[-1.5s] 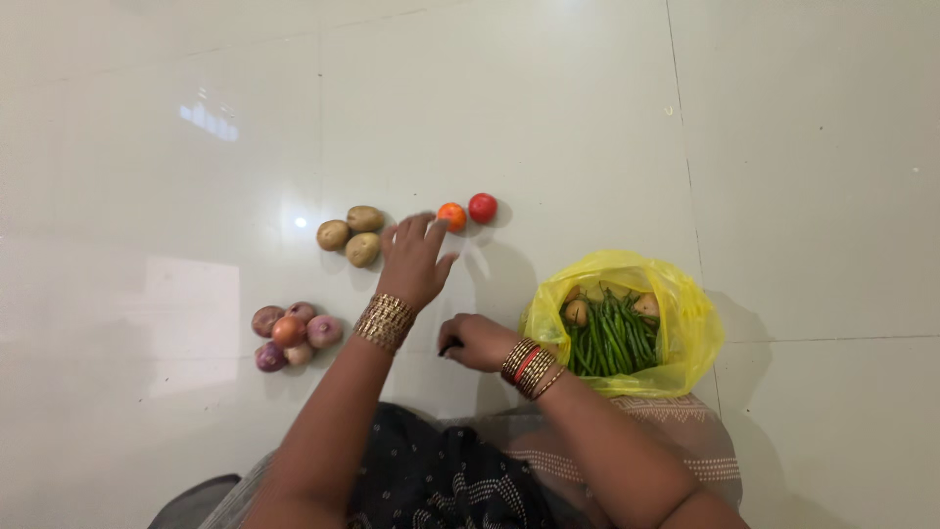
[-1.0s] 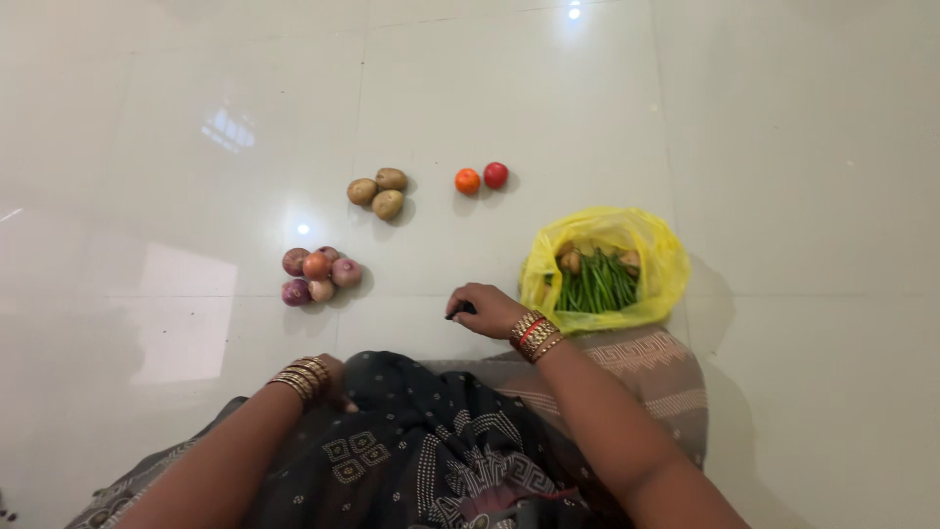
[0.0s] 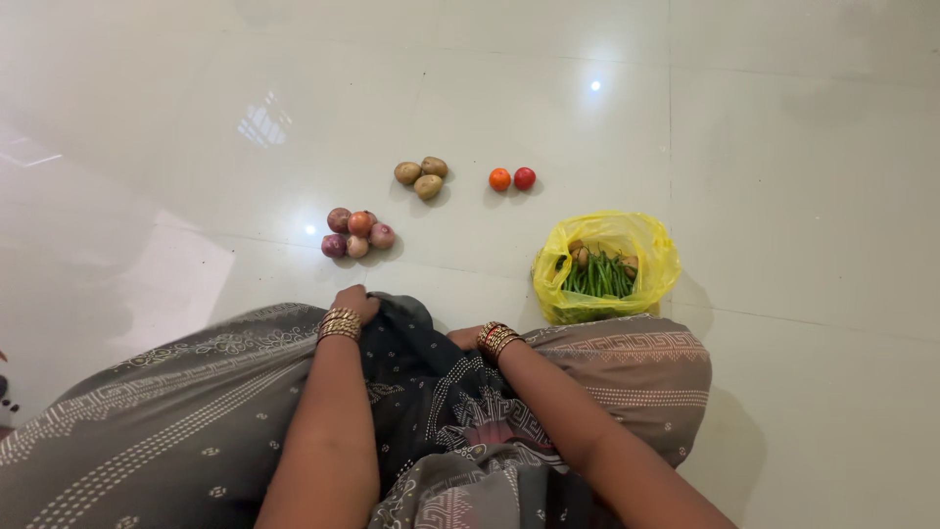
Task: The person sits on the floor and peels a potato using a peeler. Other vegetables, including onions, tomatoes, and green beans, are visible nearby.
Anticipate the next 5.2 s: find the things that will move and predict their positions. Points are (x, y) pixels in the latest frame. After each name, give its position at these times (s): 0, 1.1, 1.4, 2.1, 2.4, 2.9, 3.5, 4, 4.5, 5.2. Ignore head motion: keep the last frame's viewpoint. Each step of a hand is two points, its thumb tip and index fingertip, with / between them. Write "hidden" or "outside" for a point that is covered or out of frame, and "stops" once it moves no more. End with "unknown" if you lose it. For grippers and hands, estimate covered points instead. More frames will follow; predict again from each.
small black cloth: hidden (574, 234) (535, 243) hidden hidden hidden hidden hidden hidden hidden
left hand: (374, 300)/(363, 298) (488, 234)/(478, 233) (532, 302)/(536, 295) (495, 343)/(493, 340) (487, 343)/(484, 341) (481, 343)/(478, 344) (463, 290)/(455, 275) (463, 337)/(457, 340) (448, 311)/(436, 290) (469, 321)/(460, 321)
right hand: (425, 362)/(425, 364) (585, 202)/(579, 201) (535, 224)/(535, 204) (484, 285)/(488, 272) (497, 328)/(505, 321) (517, 308)/(522, 301) (496, 289)/(498, 284) (488, 329)/(497, 322) (596, 232)/(603, 242) (620, 254)/(619, 259)

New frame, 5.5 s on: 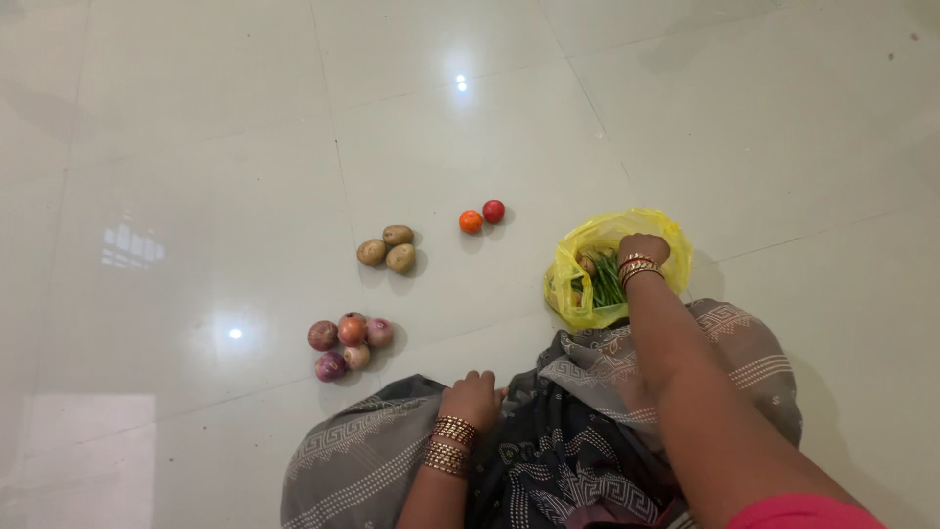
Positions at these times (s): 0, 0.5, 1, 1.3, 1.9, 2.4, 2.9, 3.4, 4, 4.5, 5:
light brown potato: hidden (591, 256) (479, 350) (458, 343) (437, 328) (456, 335) (456, 335) (459, 342) (464, 340) (459, 345) (470, 364)
small black cloth: hidden hidden (514, 327) (468, 343) (477, 321) (488, 313) (481, 312) (477, 314) (478, 318) (485, 314) (493, 341)
left hand: (507, 389)/(489, 386) (525, 380)/(522, 371) (458, 342)/(480, 329) (438, 341)/(459, 326) (414, 332)/(435, 314) (444, 318)/(454, 317) (477, 322)/(474, 324) (458, 320)/(462, 330) (462, 323)/(474, 325) (440, 325)/(457, 322) (447, 336)/(470, 332)
right hand: (630, 247)/(633, 252) (590, 273)/(592, 244) (488, 322)/(484, 308) (463, 358)/(460, 319) (475, 329)/(475, 302) (484, 318)/(482, 284) (483, 314)/(480, 303) (480, 318)/(495, 275) (481, 335)/(472, 298) (489, 324)/(475, 304) (491, 359)/(483, 327)

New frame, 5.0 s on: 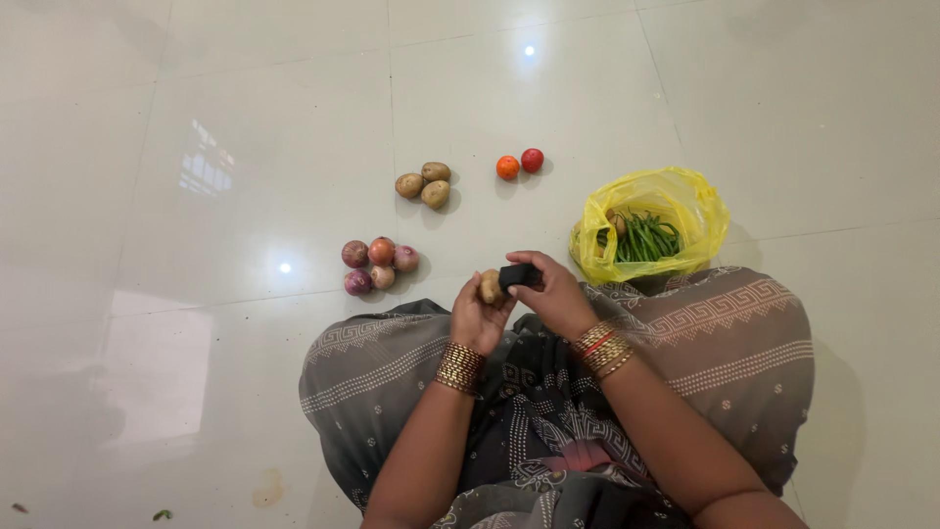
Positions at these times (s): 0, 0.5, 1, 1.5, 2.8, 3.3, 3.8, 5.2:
small black cloth: (517, 275) (504, 280) (515, 269) (495, 281) (493, 287) (487, 297) (503, 280) (505, 276)
left hand: (473, 269)/(496, 269) (468, 274)/(483, 265) (473, 274)/(499, 269) (462, 270)/(492, 263) (469, 277)/(486, 271) (460, 279)/(474, 274) (471, 280)/(488, 281) (484, 278)/(502, 289)
right hand: (512, 291)/(509, 261) (501, 289)/(504, 269) (511, 276)/(511, 252) (497, 287)/(495, 265) (493, 293)/(491, 273) (488, 302)/(485, 287) (501, 281)/(499, 268) (505, 276)/(497, 265)

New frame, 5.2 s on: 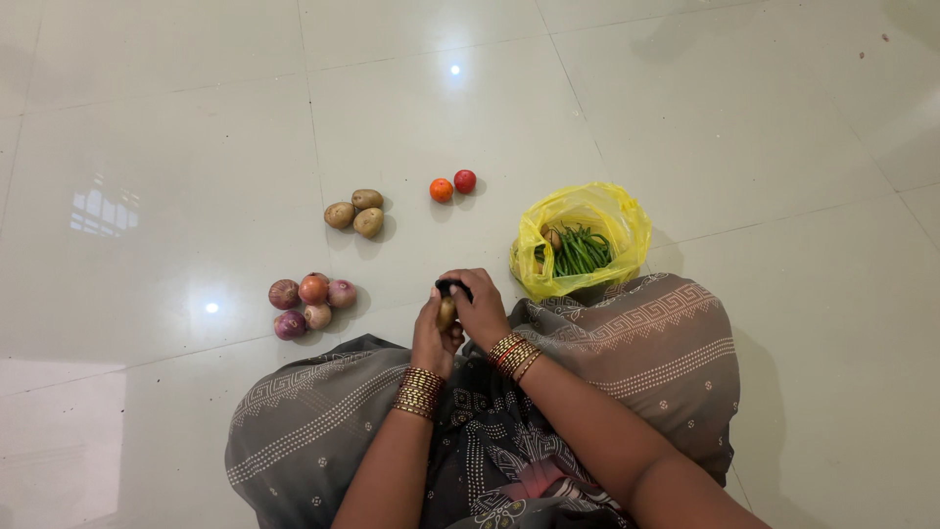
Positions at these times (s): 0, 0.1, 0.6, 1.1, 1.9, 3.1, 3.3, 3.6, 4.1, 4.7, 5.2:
light brown potato: (446, 312) (440, 311) (437, 308) (443, 310) (432, 307) (433, 295) (444, 299) (429, 290) (451, 300) (445, 303) (423, 294)
small black cloth: (454, 288) (449, 291) (450, 301) (458, 291) (440, 297) (439, 293) (461, 279) (434, 306) (468, 279) (455, 284) (428, 302)
left hand: (432, 291)/(452, 300) (425, 288)/(445, 296) (424, 287)/(437, 296) (428, 288)/(444, 300) (412, 300)/(441, 294) (414, 284)/(437, 282) (427, 282)/(451, 287) (405, 282)/(437, 283) (434, 282)/(457, 287) (427, 282)/(448, 290) (403, 288)/(422, 285)
right hand: (454, 288)/(445, 277) (450, 295)/(440, 281) (460, 321)/(439, 281) (457, 301)/(453, 282) (447, 308)/(436, 300) (439, 305)/(435, 279) (454, 285)/(455, 268) (436, 313)/(427, 296) (461, 280)/(462, 268) (454, 285)/(446, 274) (436, 317)/(423, 306)

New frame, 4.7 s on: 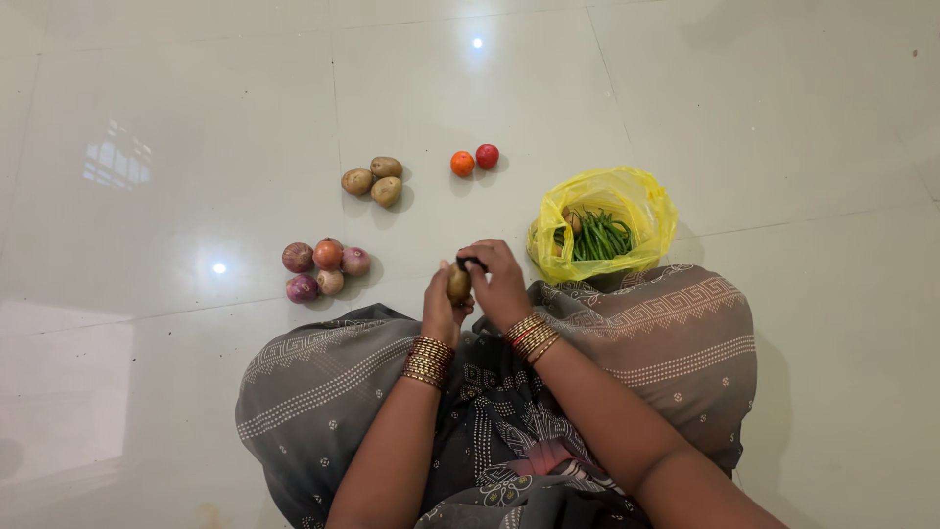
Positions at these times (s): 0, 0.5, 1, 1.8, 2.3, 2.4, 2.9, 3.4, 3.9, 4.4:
light brown potato: (458, 284) (437, 273) (447, 287) (504, 266) (500, 288) (500, 289) (498, 294) (469, 313) (493, 298) (486, 253)
small black cloth: (472, 264) (443, 281) (456, 274) (520, 258) (514, 280) (515, 280) (511, 285) (485, 300) (507, 286) (484, 240)
left hand: (442, 261)/(462, 271) (417, 265)/(436, 264) (430, 264)/(447, 266) (549, 288)/(553, 279) (602, 296)/(602, 290) (601, 312)/(601, 305) (576, 322)/(567, 304) (534, 334)/(530, 327) (535, 322)/(528, 317) (450, 264)/(471, 269)
right hand: (471, 266)/(463, 254) (450, 296)/(438, 284) (462, 279)/(453, 266) (491, 283)/(497, 245) (489, 306)/(489, 268) (488, 306)/(490, 269) (483, 310)/(486, 270) (457, 333)/(453, 288) (478, 318)/(477, 272) (480, 268)/(478, 238)

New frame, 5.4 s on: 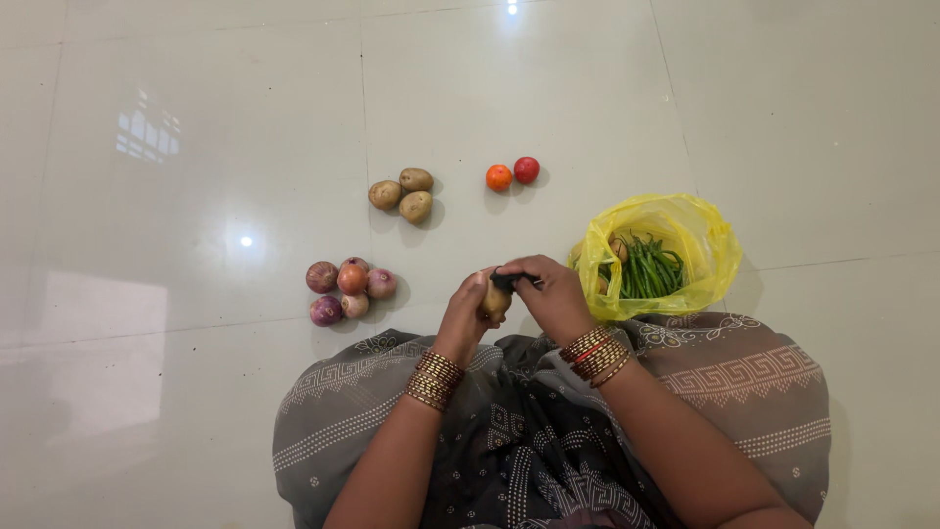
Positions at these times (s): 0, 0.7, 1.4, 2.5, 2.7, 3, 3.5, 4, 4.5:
light brown potato: (495, 298) (487, 298) (490, 297) (485, 281) (511, 283) (514, 273) (525, 283) (531, 283) (503, 295)
small black cloth: (510, 281) (504, 278) (517, 287) (496, 282) (520, 273) (525, 262) (537, 269) (541, 271) (510, 283)
left hand: (480, 275)/(502, 271) (476, 279)/(495, 274) (471, 285)/(493, 284) (463, 282)/(481, 269) (489, 309)/(497, 290) (535, 427)/(547, 413) (529, 416)/(527, 410) (550, 397)/(555, 370) (545, 406)/(539, 387)
right hand: (514, 280)/(501, 269) (498, 284)/(501, 259) (515, 297)/(512, 272) (483, 289)/(494, 261) (497, 289)/(513, 261) (496, 282)/(510, 252) (507, 290)/(516, 258) (513, 287)/(522, 263) (489, 306)/(498, 277)

